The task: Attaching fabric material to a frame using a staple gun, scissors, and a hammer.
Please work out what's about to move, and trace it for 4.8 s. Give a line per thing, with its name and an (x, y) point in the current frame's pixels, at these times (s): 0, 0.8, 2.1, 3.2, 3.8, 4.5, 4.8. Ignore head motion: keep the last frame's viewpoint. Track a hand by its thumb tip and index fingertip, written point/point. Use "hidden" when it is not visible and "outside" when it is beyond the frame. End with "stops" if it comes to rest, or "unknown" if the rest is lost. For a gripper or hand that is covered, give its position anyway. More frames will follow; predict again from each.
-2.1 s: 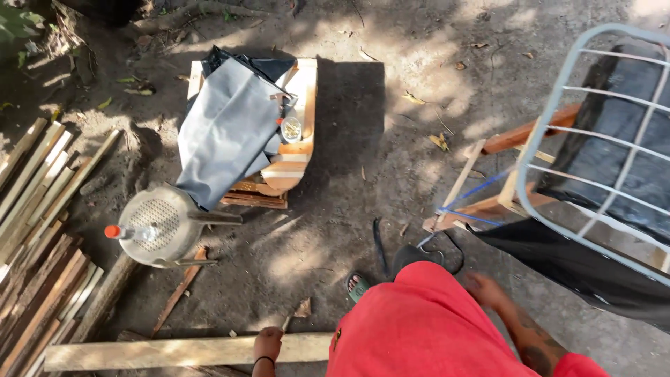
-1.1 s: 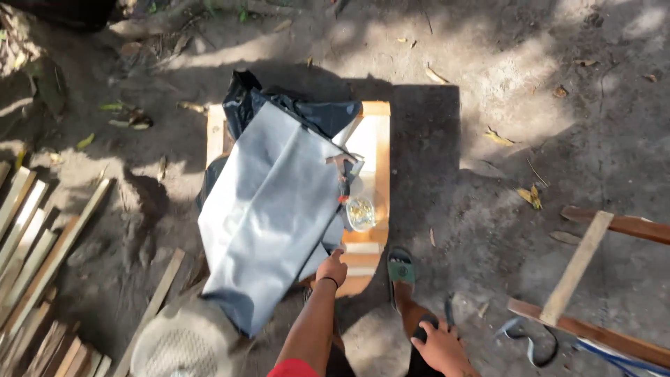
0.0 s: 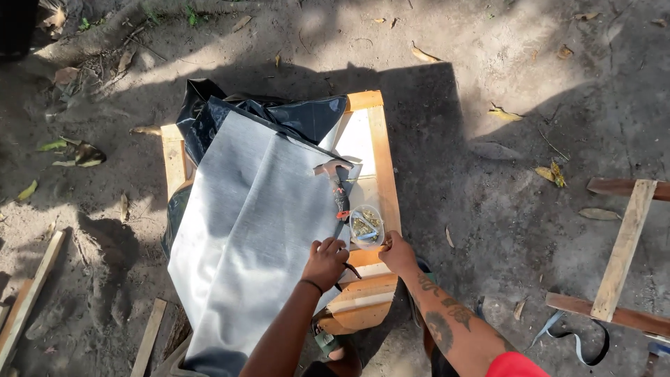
small clear tub of nails: (366, 226) (365, 187) hidden hidden hidden hidden hidden
black fabric strip: (351, 269) (373, 236) outside hidden hidden hidden hidden
left hand: (344, 265)/(341, 260) (361, 239)/(364, 227) outside outside unknown
right hand: (380, 252)/(383, 244) (382, 197)/(384, 184) outside outside unknown

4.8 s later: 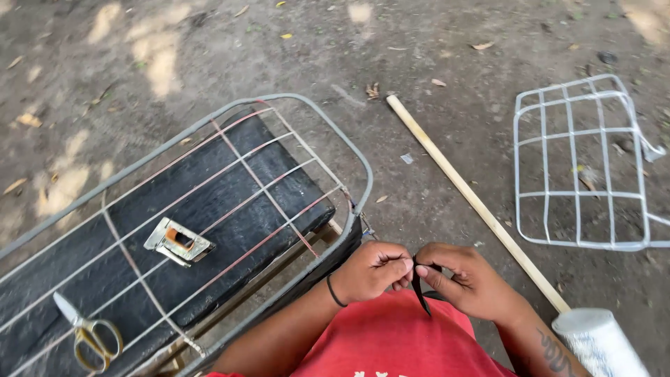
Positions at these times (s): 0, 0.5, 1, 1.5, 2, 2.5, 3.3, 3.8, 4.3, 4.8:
black fabric strip: (419, 288) (449, 244) (452, 269) (379, 277) (307, 306) (309, 247) (306, 257) (311, 260) (318, 272) (313, 270)
left hand: (412, 267)/(409, 283) (424, 237)/(432, 251) (441, 271)/(452, 281) (297, 339)/(298, 339) (311, 312)/(326, 308) (297, 277)/(306, 287) (292, 293)/(305, 292) (317, 286)/(319, 279) (323, 273)/(321, 270) (319, 271)/(316, 269)
right hand: (419, 274)/(419, 283) (436, 234)/(442, 244) (456, 265)/(461, 271) (381, 240)/(387, 245) (340, 338)/(323, 323) (307, 256)/(306, 247) (304, 264)/(299, 259) (306, 264)/(301, 260) (311, 263)/(304, 260) (312, 265)/(308, 263)

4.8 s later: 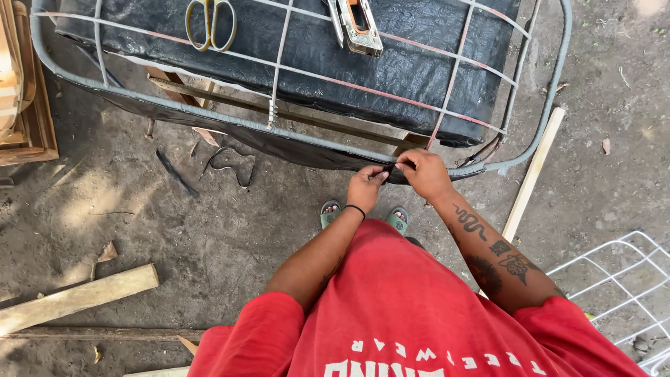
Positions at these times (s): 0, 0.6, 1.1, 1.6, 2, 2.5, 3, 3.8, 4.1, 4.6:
metal staple gun: (356, 23) (356, 23) (356, 23) (356, 23) (353, 10) (380, 209) (382, 184) (385, 180) (391, 186) (391, 181)
left hand: (387, 173)/(386, 169) (387, 167)/(384, 166) (386, 166)/(383, 166) (355, 105)/(350, 102) (352, 18)/(338, 17) (390, 215)/(383, 209) (384, 196)/(376, 191) (388, 192)/(380, 190) (393, 200)/(386, 190) (396, 190)/(385, 189)
right hand: (397, 165)/(397, 161) (396, 165)/(394, 161) (394, 169)/(391, 165) (394, 165)/(396, 153) (396, 163)/(405, 153) (394, 167)/(401, 154) (399, 170)/(402, 158) (410, 172)/(406, 158) stops

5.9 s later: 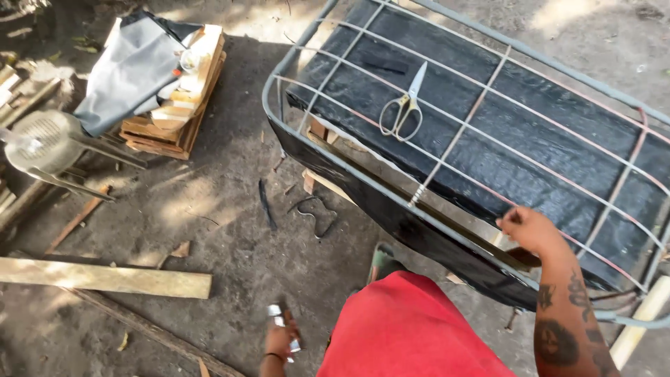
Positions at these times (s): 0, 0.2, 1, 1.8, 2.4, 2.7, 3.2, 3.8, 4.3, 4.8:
metal staple gun: (284, 328) (300, 308) (313, 70) (362, 59) stops
black fabric strip: (385, 65) (385, 65) (402, 70) (325, 167) (297, 289) (269, 291) (218, 263) (226, 199) (325, 179) (320, 130)
left hand: (296, 326)/(292, 324) (306, 313)/(306, 312) (315, 99)/(319, 74) (314, 170)/(318, 165) (287, 281)/(282, 289) (266, 288)/(257, 299) (201, 241)/(195, 254) (228, 203)/(218, 211) (269, 135)/(281, 139) (299, 140)/(296, 147)
right hand: (498, 219)/(505, 228) (454, 133)/(458, 137) (391, 87)/(406, 75) (322, 184)/(328, 165) (285, 293)/(294, 293) (263, 301)/(266, 303) (248, 259)/(245, 270) (254, 190)/(249, 190) (317, 187)/(321, 182) (309, 133)/(316, 130)

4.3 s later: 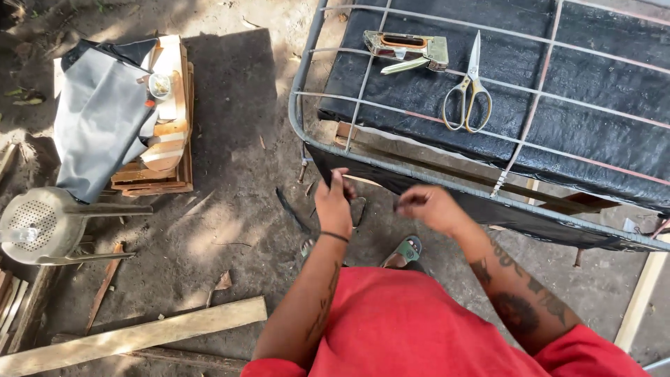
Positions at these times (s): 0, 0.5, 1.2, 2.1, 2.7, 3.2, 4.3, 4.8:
black fabric strip: (406, 200) (373, 142) (339, 156) (350, 151) (344, 163) (346, 165) stops
left hand: (339, 175)/(352, 175) (348, 157)/(347, 166) (323, 162)/(330, 164) (350, 151)/(347, 143) (344, 175)/(345, 168) (347, 167)/(349, 165) stops
right hand: (400, 210)/(401, 204) (366, 150)/(370, 144) (349, 159)/(358, 141) (351, 132)/(349, 146) (347, 146)/(347, 149) (347, 158)/(349, 159) (350, 163)/(350, 155) (348, 165)/(354, 155)

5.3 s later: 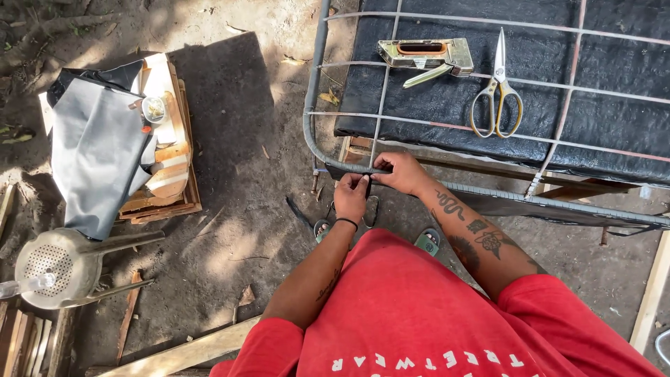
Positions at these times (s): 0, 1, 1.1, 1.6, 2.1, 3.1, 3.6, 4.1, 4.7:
metal staple gun: (425, 58) (436, 58) (446, 52) (362, 216) (368, 194) (371, 190) (368, 189) (371, 189) (371, 197)
left hand: (363, 176)/(364, 180) (428, 83)/(424, 52) (426, 93)/(419, 67) (364, 233)/(360, 218) (374, 207)/(365, 200) (376, 203)/(366, 197) (373, 202)/(365, 198) (375, 198)/(366, 196) (377, 208)/(367, 199)
right hand: (372, 176)/(373, 167) (373, 172)/(375, 168) (372, 172)/(375, 168) (376, 172)/(378, 162) (376, 173)/(379, 162) (376, 175)/(379, 163) (376, 175)/(378, 163) (383, 177)/(382, 164) (384, 150)/(383, 159)

